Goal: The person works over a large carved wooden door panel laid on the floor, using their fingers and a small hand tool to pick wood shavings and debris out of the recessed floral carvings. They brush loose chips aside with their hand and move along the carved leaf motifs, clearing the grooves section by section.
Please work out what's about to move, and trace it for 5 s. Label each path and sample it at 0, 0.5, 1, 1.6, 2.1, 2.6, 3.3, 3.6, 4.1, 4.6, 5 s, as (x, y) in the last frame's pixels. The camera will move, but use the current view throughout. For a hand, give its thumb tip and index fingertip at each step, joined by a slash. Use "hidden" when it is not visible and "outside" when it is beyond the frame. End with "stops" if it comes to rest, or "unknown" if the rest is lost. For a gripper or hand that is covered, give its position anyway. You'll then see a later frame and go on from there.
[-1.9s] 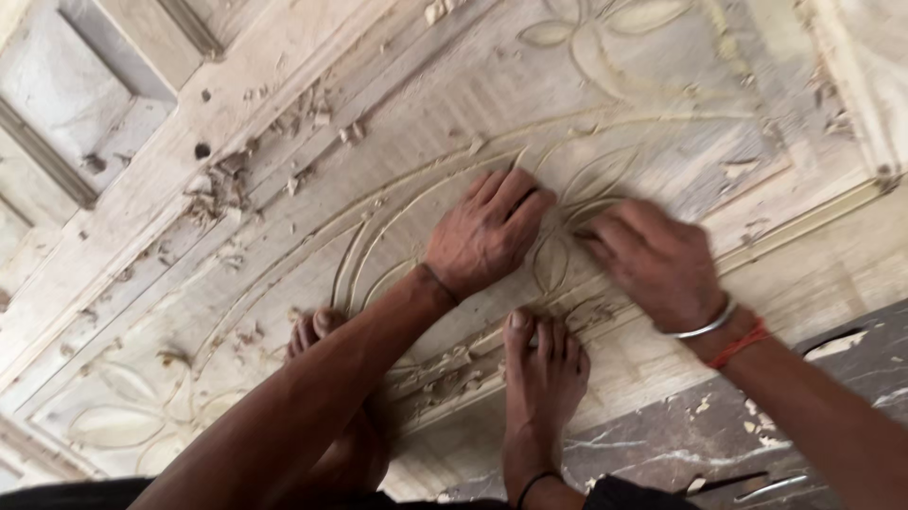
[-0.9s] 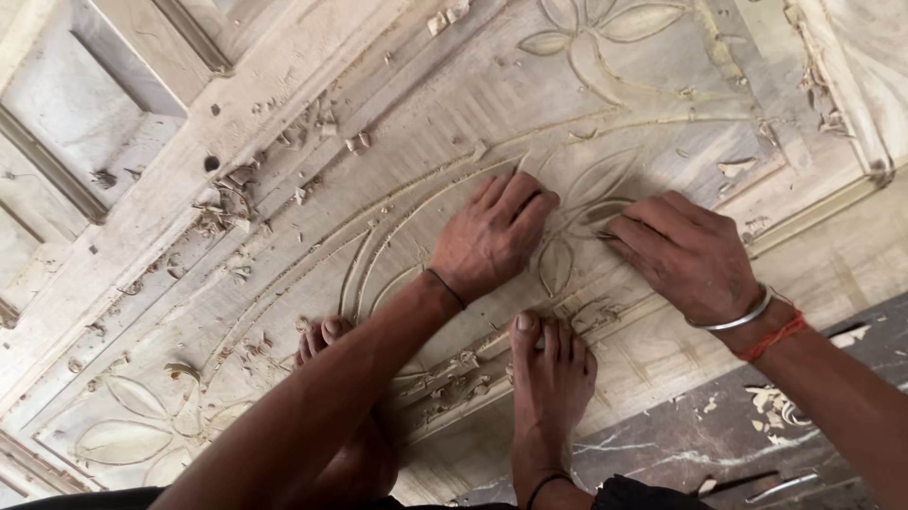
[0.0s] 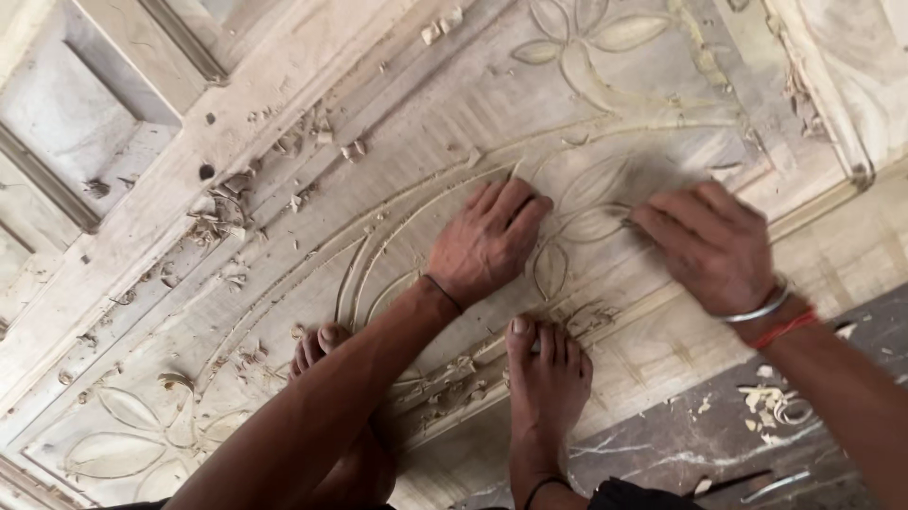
small folded piece of sandpaper: (629, 221) (585, 232) (585, 231) (579, 238) (579, 234) (580, 229) hidden hidden hidden hidden hidden
left hand: (531, 226)/(544, 205) (578, 241)/(587, 225) (589, 241)/(577, 230) (583, 241)/(561, 246) (585, 240)/(574, 244) (592, 232)/(574, 239) (587, 230)/(568, 238) (588, 229)/(570, 235) (590, 228)/(572, 235) (579, 238)/(566, 233) (571, 236)/(561, 232)
right hand: (613, 237)/(617, 223) (679, 218)/(683, 213) (677, 244)/(665, 242) (671, 246)/(672, 236) (673, 252)/(674, 238) (668, 254)/(669, 239) (669, 247)/(667, 233) (674, 250)/(673, 235) (675, 248)/(671, 233) (678, 250)/(674, 233) (681, 243)/(676, 229)

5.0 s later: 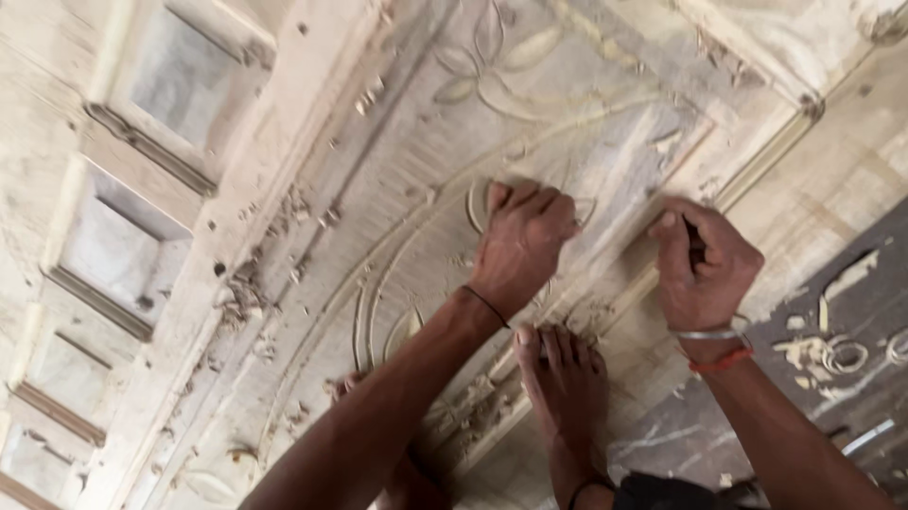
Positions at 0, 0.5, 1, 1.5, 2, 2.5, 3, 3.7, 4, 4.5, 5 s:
small folded piece of sandpaper: hidden (539, 234) (537, 219) (534, 203) (573, 224) (556, 277) (569, 289) (558, 267) (555, 264) (565, 275) (550, 262)
left hand: (567, 232)/(555, 232) (549, 241)/(538, 235) (564, 218)/(561, 213) (535, 209)/(541, 208) (573, 230)/(561, 240) (493, 218)/(485, 207) (491, 226)/(487, 212) (485, 220)/(483, 206) stops
right hand: (674, 211)/(667, 198) (674, 211)/(667, 195) (682, 198)/(670, 188) (651, 202)/(635, 200) (584, 237)/(585, 220) (564, 284)/(576, 278) (562, 284)/(584, 289) (559, 281)/(576, 288) (559, 275)/(576, 282) (562, 274)/(581, 283) (557, 273)/(573, 278)

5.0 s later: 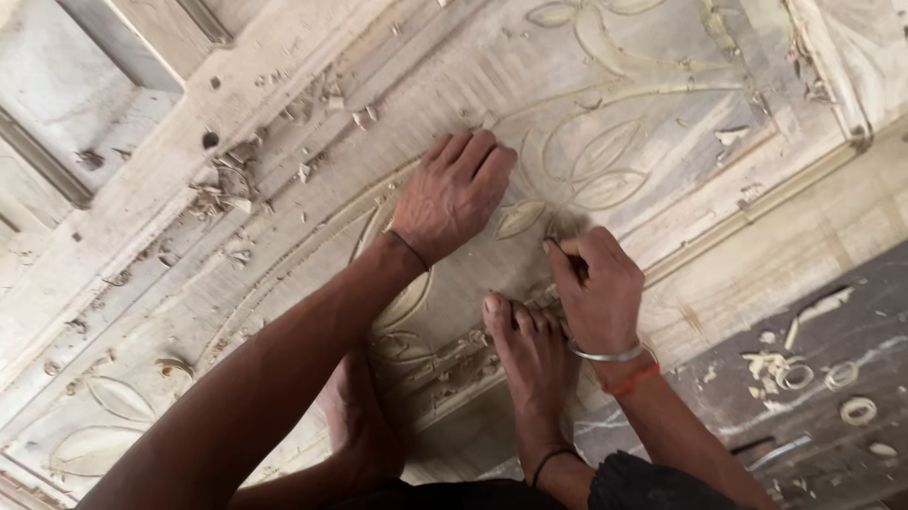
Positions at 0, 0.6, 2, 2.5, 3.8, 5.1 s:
small folded piece of sandpaper: (550, 241) (553, 224) (566, 211) (567, 210) (551, 245) (561, 260)
right hand: (555, 253)/(570, 262) (552, 239)/(570, 254) (562, 214)/(573, 227) (561, 215)/(573, 232) (553, 254)/(568, 265) (562, 263)/(577, 272)

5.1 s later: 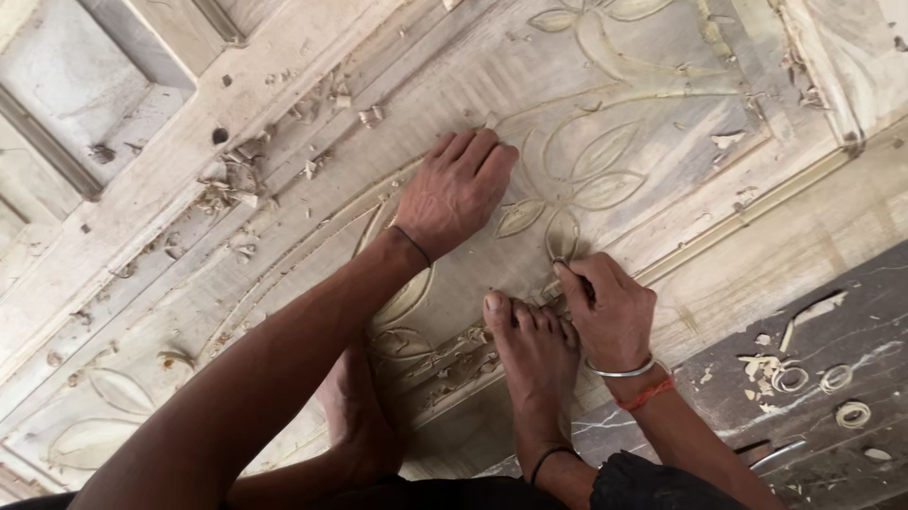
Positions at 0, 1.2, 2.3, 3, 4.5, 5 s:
small folded piece of sandpaper: (560, 262) (551, 240) (666, 233) (643, 226) (557, 286) (544, 269)
left hand: (502, 173)/(504, 159) (502, 172)/(506, 158) (544, 291)/(579, 269) (517, 214)/(519, 205) (465, 183)/(540, 179) (450, 178)/(520, 167)
right hand: (562, 266)/(576, 274) (558, 252)/(570, 260) (663, 240)/(672, 247) (639, 232)/(644, 224) (546, 303)/(561, 290) (530, 294)/(545, 279)

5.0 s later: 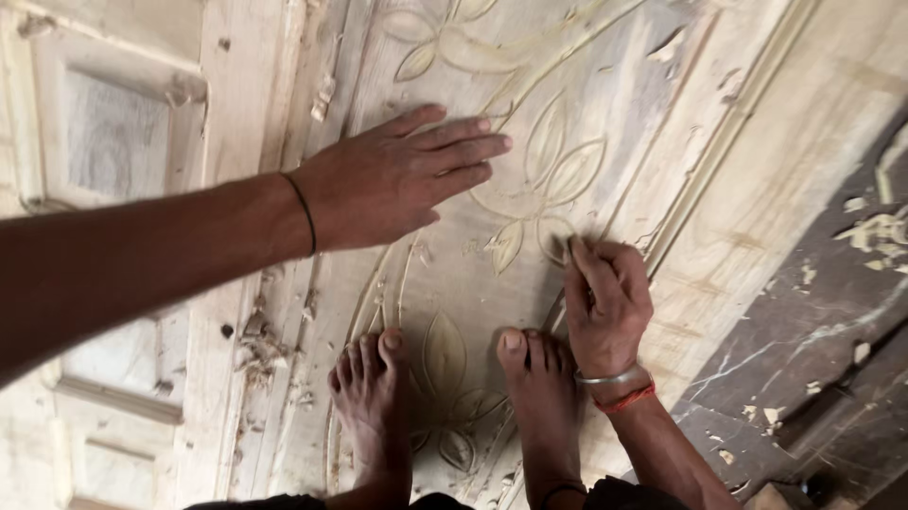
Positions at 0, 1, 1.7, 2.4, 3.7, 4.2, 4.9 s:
small folded piece of sandpaper: (572, 242) (569, 235) (557, 211) (556, 215) (563, 215) (558, 227) (577, 240)
left hand: (433, 218)/(490, 168) (427, 223)/(492, 152) (428, 225)/(499, 156) (428, 220)/(495, 152) (423, 204)/(495, 151) (416, 178)/(489, 149) (420, 177)/(494, 144)
right hand: (573, 273)/(578, 252) (582, 244)/(577, 222) (574, 240)/(564, 218) (566, 232)/(557, 207) (575, 237)/(573, 217) (568, 243)/(571, 229) (581, 245)/(586, 240)

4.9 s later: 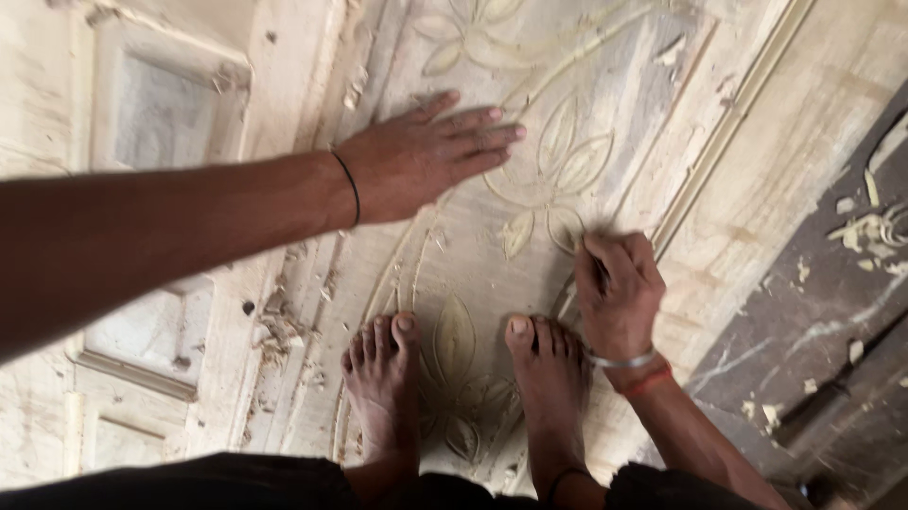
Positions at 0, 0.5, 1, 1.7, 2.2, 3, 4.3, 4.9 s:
small folded piece of sandpaper: (582, 242) (594, 240) (594, 236) (586, 213) (565, 200) (559, 197) (585, 240) (578, 225)
left hand: (433, 178)/(504, 149) (433, 170)/(504, 149) (433, 172)/(509, 151) (443, 166)/(510, 149) (442, 166)/(512, 149) (440, 159)/(512, 146) (444, 183)/(515, 141) (439, 181)/(506, 144)
right hand: (585, 248)/(590, 242) (593, 242)/(602, 235) (597, 237)/(599, 243) (594, 218)/(591, 213) (581, 208)/(577, 200) (576, 210)/(573, 194) (587, 249)/(594, 248) (584, 239)/(585, 235)

